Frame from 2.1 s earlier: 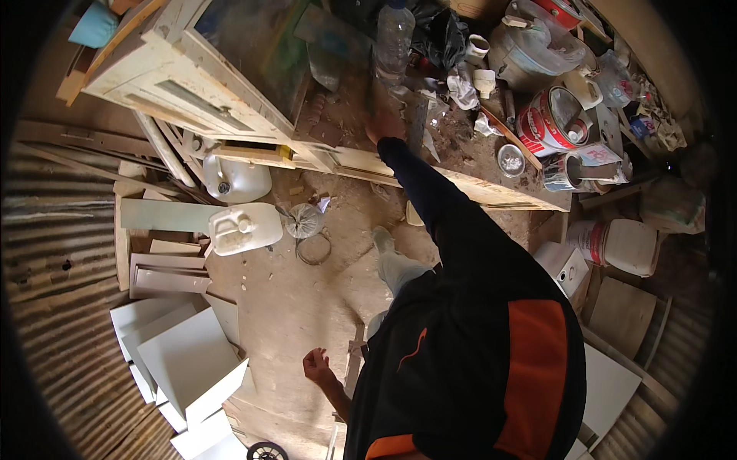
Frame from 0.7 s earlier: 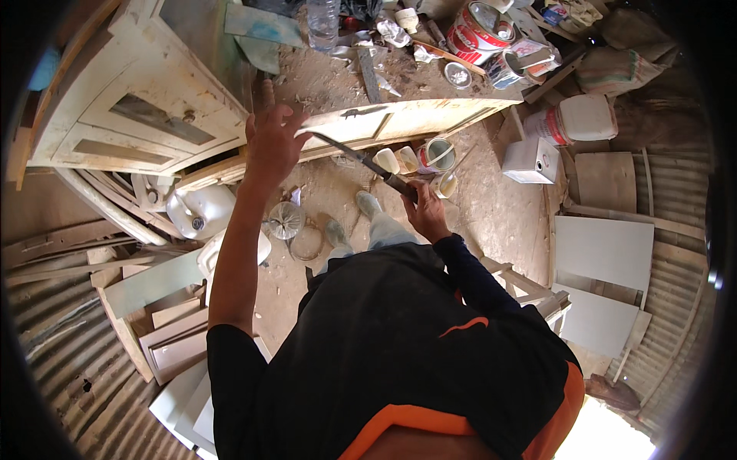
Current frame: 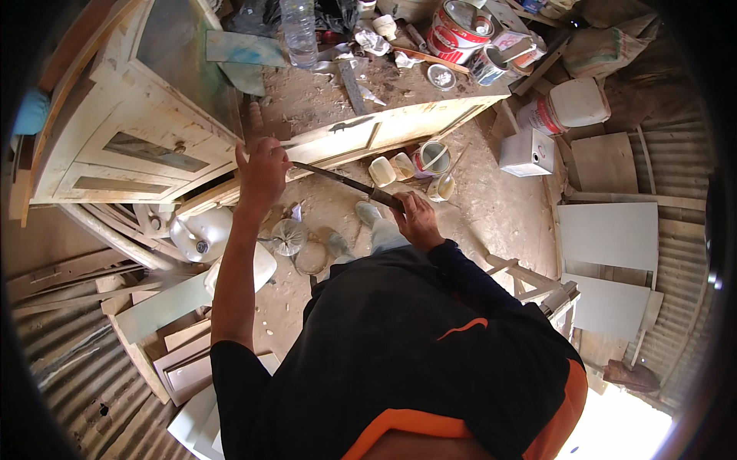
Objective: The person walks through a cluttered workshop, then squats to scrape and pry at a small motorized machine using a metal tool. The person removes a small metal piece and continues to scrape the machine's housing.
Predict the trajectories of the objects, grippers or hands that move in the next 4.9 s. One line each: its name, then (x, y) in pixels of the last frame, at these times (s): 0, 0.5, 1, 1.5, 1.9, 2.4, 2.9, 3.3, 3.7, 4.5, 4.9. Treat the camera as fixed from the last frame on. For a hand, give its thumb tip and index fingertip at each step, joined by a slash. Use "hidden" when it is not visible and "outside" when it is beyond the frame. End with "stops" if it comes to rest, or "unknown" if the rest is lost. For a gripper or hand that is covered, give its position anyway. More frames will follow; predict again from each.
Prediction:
long knife with dark handle: (351, 184) (337, 206) (377, 195) (416, 192) (393, 161) (388, 152) (421, 141) (410, 103) (401, 83) (381, 84) (354, 83)
small flat metal piece: hidden hidden (274, 160) hidden hidden hidden hidden (269, 223) (268, 224) (281, 246) (279, 245)
left hand: (289, 163)/(284, 160) (280, 189)/(277, 185) (279, 171)/(271, 163) (258, 121)/(251, 113) (277, 138)/(276, 142) (265, 131)/(257, 130) (281, 189)/(272, 183) (288, 238)/(282, 232) (278, 243)/(274, 240) (287, 245)/(283, 242) (280, 247)/(277, 244)
right hand: (395, 208)/(397, 195) (376, 228)/(380, 229) (391, 204)/(392, 212) (428, 204)/(425, 215) (415, 178)/(414, 188) (411, 176)/(416, 183) (436, 167)/(441, 172) (421, 121)/(430, 125) (414, 94)/(425, 96) (399, 103)/(408, 101) (373, 104)/(381, 101)

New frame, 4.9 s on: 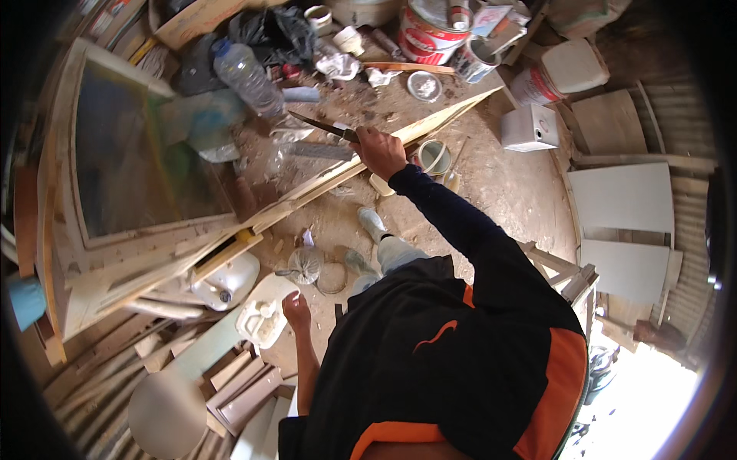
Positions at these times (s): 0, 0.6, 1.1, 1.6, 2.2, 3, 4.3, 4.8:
long knife with dark handle: (326, 127) (378, 87) (399, 143) (430, 118) (400, 130) (396, 131) (487, 192) (557, 216)
left hand: (299, 297)/(295, 294) (294, 286)/(290, 283) (301, 302)/(297, 299) (299, 317)/(295, 315) (308, 309)/(306, 308) (317, 333)/(317, 332) (307, 306)/(305, 305) (369, 240)/(365, 238)
right hand: (352, 146)/(361, 139) (388, 111)/(401, 115) (410, 163)/(413, 176) (435, 132)/(439, 151) (416, 144)/(413, 159) (413, 145)/(412, 162) (478, 223)/(484, 223) (550, 240)/(545, 242)

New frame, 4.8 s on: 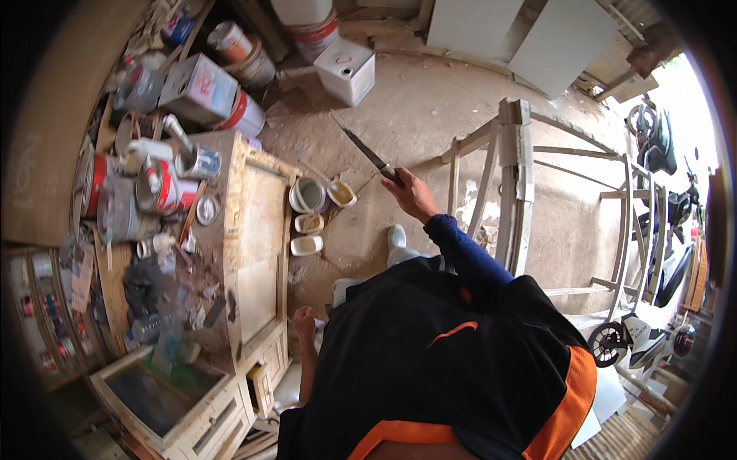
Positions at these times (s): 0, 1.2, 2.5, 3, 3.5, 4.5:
long knife with dark handle: (368, 153) (581, 95) (642, 138) (667, 122) (676, 122) (675, 107)
small flat metal piece: hidden hidden hidden hidden (657, 103) (644, 72)
left hand: (310, 310)/(309, 309) (428, 14)/(426, 14) (595, 77)/(592, 77) (609, 87)/(606, 87) (659, 105)/(657, 105) (646, 74)/(643, 72)
right hand: (384, 182)/(395, 180) (566, 94)/(564, 101) (639, 135)/(636, 139) (666, 125)/(664, 128) (675, 124)/(673, 125) (675, 108)/(674, 108)

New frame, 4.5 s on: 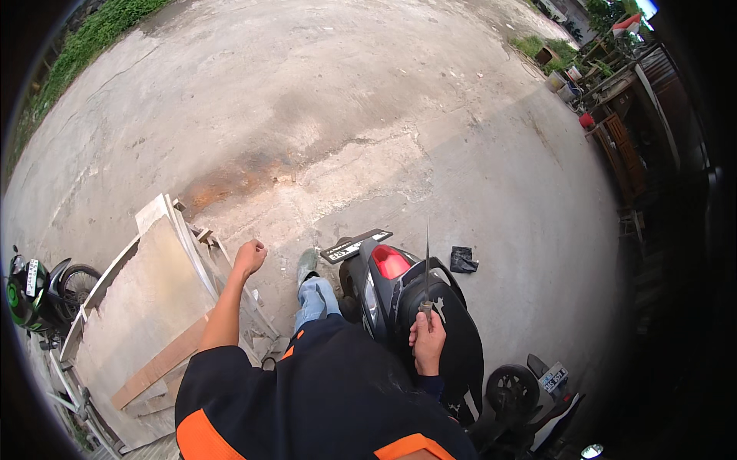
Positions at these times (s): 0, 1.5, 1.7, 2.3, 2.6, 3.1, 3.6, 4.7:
long knife with dark handle: (427, 276) (264, 59) (245, 56) (108, 89) (87, 109) (70, 124) (33, 182) hidden
small flat metal piece: (259, 247) hidden hidden hidden hidden (72, 192) hidden hidden
left hand: (264, 250)/(260, 248) (186, 150)/(186, 154) (178, 144)/(179, 149) (167, 197)/(171, 203) (141, 182)/(143, 189) (74, 183)/(76, 186) (77, 223)/(79, 221) (39, 247)/(41, 246)
right hand: (420, 314)/(417, 313) (272, 70)/(273, 80) (252, 66)/(255, 74) (119, 80)/(122, 83) (95, 99)/(100, 101) (74, 119)/(78, 120) (34, 176)/(37, 175) unknown

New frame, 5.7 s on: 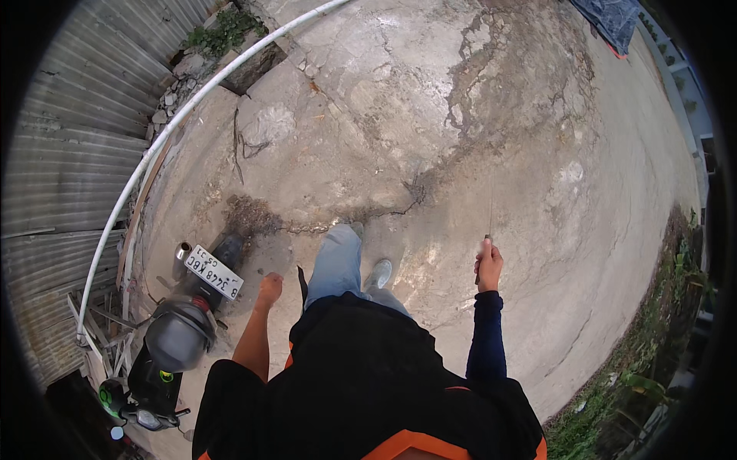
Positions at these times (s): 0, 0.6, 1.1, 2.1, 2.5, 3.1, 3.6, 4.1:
long knife with dark handle: (489, 224) (502, 83) outside outside outside outside outside outside
left hand: (280, 278)/(281, 279) (282, 152)/(282, 158) (322, 0)/(321, 5) outside outside outside outside outside
right hand: (487, 240)/(480, 249) (505, 86)/(505, 100) outside/(471, 3) outside outside outside outside outside

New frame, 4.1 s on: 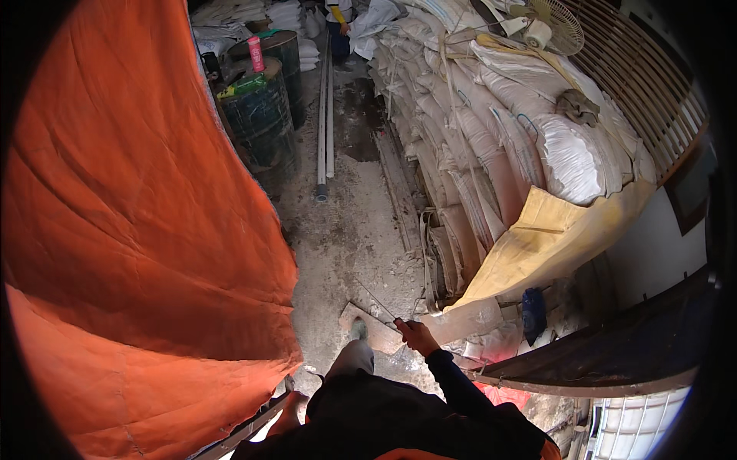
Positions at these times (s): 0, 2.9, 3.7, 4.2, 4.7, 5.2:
long knife with dark handle: (381, 306) (321, 43) (301, 22) (297, 13) (299, 12) (314, 16)
right hand: (397, 321)/(401, 335) (328, 40)/(332, 45) (308, 21)/(311, 25) (301, 12)/(303, 16) (301, 12)/(302, 15) (315, 16)/(316, 19)

